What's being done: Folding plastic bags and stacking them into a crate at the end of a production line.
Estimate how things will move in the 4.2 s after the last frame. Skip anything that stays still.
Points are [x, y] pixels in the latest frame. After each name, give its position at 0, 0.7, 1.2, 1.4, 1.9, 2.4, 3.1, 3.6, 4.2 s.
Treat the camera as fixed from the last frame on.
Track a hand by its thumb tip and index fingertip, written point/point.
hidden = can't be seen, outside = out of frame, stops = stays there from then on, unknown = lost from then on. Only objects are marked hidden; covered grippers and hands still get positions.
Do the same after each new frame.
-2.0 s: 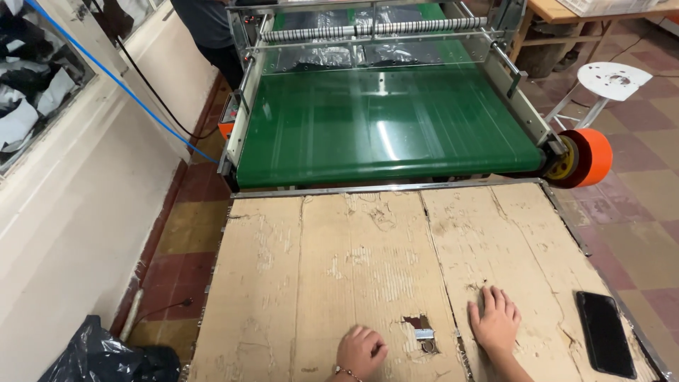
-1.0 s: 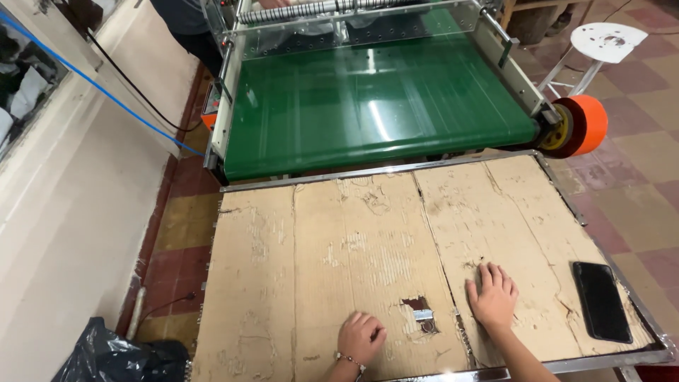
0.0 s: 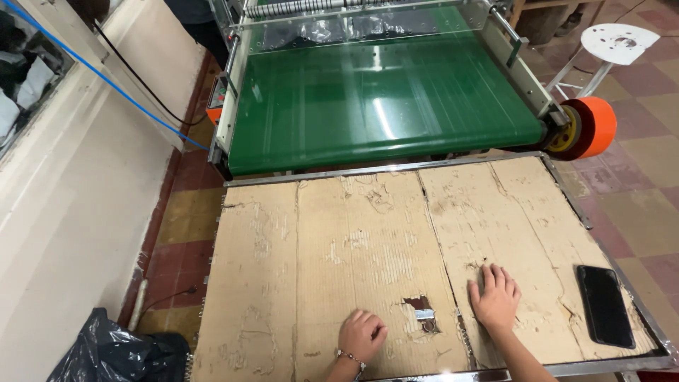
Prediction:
bunch of black plastic bags: hidden [414, 24] [414, 24] [414, 24] [434, 83] [448, 162] [534, 310] [519, 209] [519, 150]
bunch of black plastic bags: hidden [324, 0] [324, 0] [324, 0] [323, 97] [307, 207] [298, 233] stops
left hand: [386, 327]/[379, 332] [351, 249]/[352, 249] [321, 195]/[321, 199] [310, 180]/[318, 185] [294, 184]/[291, 206] [284, 339]/[291, 349] outside [407, 219]/[404, 219] [391, 215]/[378, 219]
right hand: [470, 281]/[484, 266] [459, 240]/[457, 235] [445, 192]/[437, 192] [447, 176]/[435, 175] [441, 169]/[436, 174] [509, 268]/[511, 268] outside [505, 154]/[502, 148] [524, 255]/[544, 260]

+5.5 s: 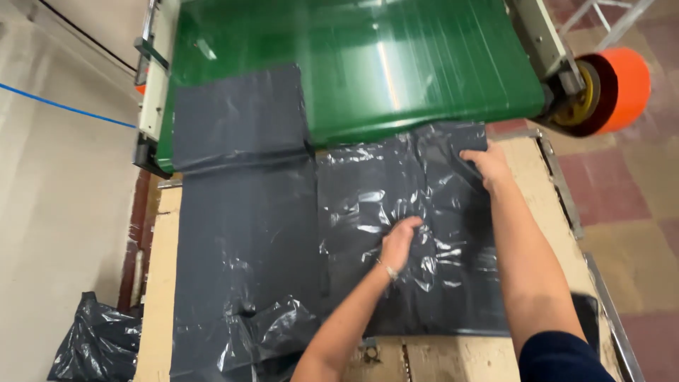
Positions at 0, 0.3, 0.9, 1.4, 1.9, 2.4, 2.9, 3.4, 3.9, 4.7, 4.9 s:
bunch of black plastic bags: [414, 233] [428, 273] [426, 278] [408, 279] [460, 297] [473, 285] [464, 290] stops
bunch of black plastic bags: [246, 223] [246, 223] [246, 223] [246, 223] [246, 223] [246, 223] [246, 223] [264, 250] [262, 251] [255, 248] [256, 250]
left hand: [405, 225]/[421, 221] [321, 212]/[365, 211] [363, 250]/[349, 230] [373, 343]/[369, 308] [430, 294]/[432, 296] [431, 267]/[415, 256] [450, 237]/[452, 229] [280, 287]/[262, 286] outside outside outside
right hand: [455, 153]/[466, 142] [498, 267]/[502, 264] [513, 305]/[501, 279] [463, 257]/[482, 231] [459, 366]/outside [520, 312]/[526, 310] [509, 294]/[511, 284] [408, 317]/[411, 298] [302, 332]/[298, 314] [309, 321]/[331, 307] [312, 311]/[338, 297]

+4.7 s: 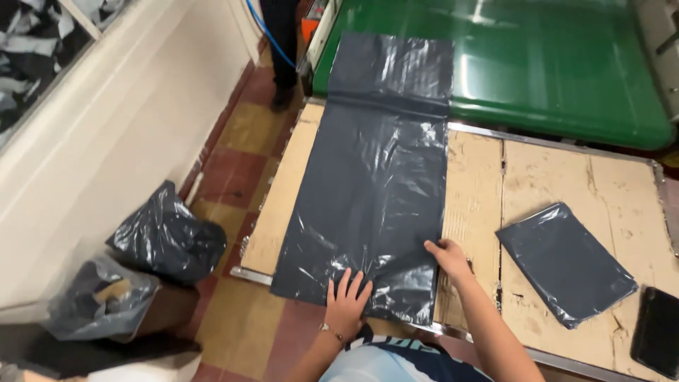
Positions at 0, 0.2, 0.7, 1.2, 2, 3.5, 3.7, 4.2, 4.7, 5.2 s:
bunch of black plastic bags: [373, 178] [374, 180] [370, 184] [382, 192] [400, 190] [380, 184] [382, 187] [380, 184] [374, 197] [406, 188]
left hand: [360, 310]/[372, 285] [371, 318]/[372, 288] [375, 321]/[368, 293] [393, 337]/[389, 314] outside [316, 310]/[316, 297] [288, 281]/[278, 270] [283, 293]/[273, 284] [342, 351]/[340, 337] [345, 354]/[343, 340]
right hand: [426, 241]/[437, 242] [430, 234]/[447, 236] [426, 225]/[433, 236] [430, 276]/[425, 275] [428, 296]/[445, 264] [425, 300]/[425, 287] [425, 301]/[425, 290] [427, 304]/[424, 293] [426, 302]/[423, 292] [427, 306]/[429, 301]

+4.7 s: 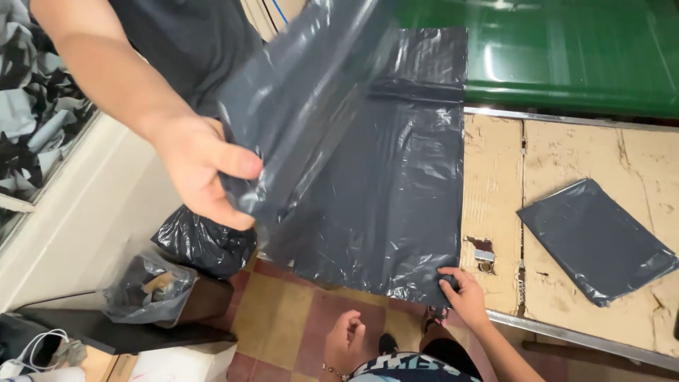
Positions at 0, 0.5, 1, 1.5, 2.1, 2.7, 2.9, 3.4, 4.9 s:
bunch of black plastic bags: [387, 180] [419, 170] [392, 173] [391, 166] [390, 165] [411, 248] [413, 204] [412, 190] [413, 210]
left hand: [360, 327]/[359, 315] [363, 331]/[361, 318] [363, 332]/[364, 323] [394, 312]/[387, 282] [358, 282]/[348, 255] [308, 322]/[320, 315] [323, 209]/[331, 195] [354, 168]/[345, 172] [355, 188]/[350, 186]
right hand: [443, 281]/[439, 272] [445, 285]/[448, 282] [445, 290]/[438, 278] [446, 262]/[460, 253] [433, 248]/[430, 238] [587, 356]/[547, 326] [549, 239]/[539, 225] [460, 132]/[466, 134] [479, 201]/[481, 200]

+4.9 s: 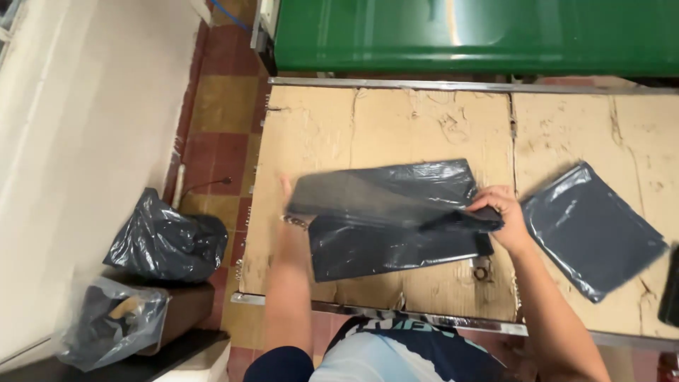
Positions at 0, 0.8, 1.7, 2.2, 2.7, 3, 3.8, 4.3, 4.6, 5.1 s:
bunch of black plastic bags: [393, 218] [390, 229] [396, 252] [413, 231] [416, 235] [452, 261] [588, 240] [648, 326] [600, 280] [582, 228]
left hand: [323, 192]/[316, 187] [378, 233]/[361, 200] [382, 259]/[379, 264] [365, 211]/[356, 217] [387, 208]/[376, 199] [442, 246]/[440, 240] [541, 187]/[535, 184] [546, 191]/[538, 187] [534, 181]/[533, 179] [519, 199]/[514, 194]
right hand: [466, 210]/[468, 208] [380, 217]/[388, 187] [393, 305]/[388, 296] [442, 257]/[431, 257] [433, 268]/[434, 261] [474, 279]/[486, 268] [629, 273]/[634, 266] outside/[670, 350] [678, 303]/outside [639, 246]/[649, 235]

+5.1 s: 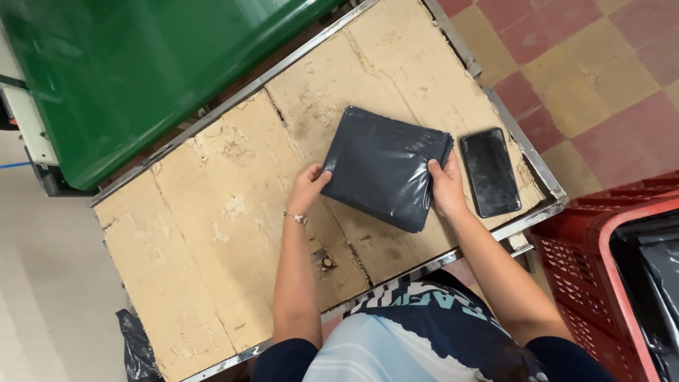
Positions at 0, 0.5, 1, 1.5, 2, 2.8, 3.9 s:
bunch of black plastic bags: [386, 171] [388, 173] [386, 170] outside outside outside outside
bunch of black plastic bags: [386, 168] [388, 171] [388, 170] outside outside outside outside
left hand: [329, 171]/[329, 166] [373, 175]/[345, 153] [356, 152]/[347, 139] outside/[653, 381] outside outside [417, 300]/[482, 304]
right hand: [429, 159]/[433, 143] [375, 224]/[375, 192] [385, 215]/[407, 176] outside/[637, 369] outside outside [440, 371]/[440, 354]

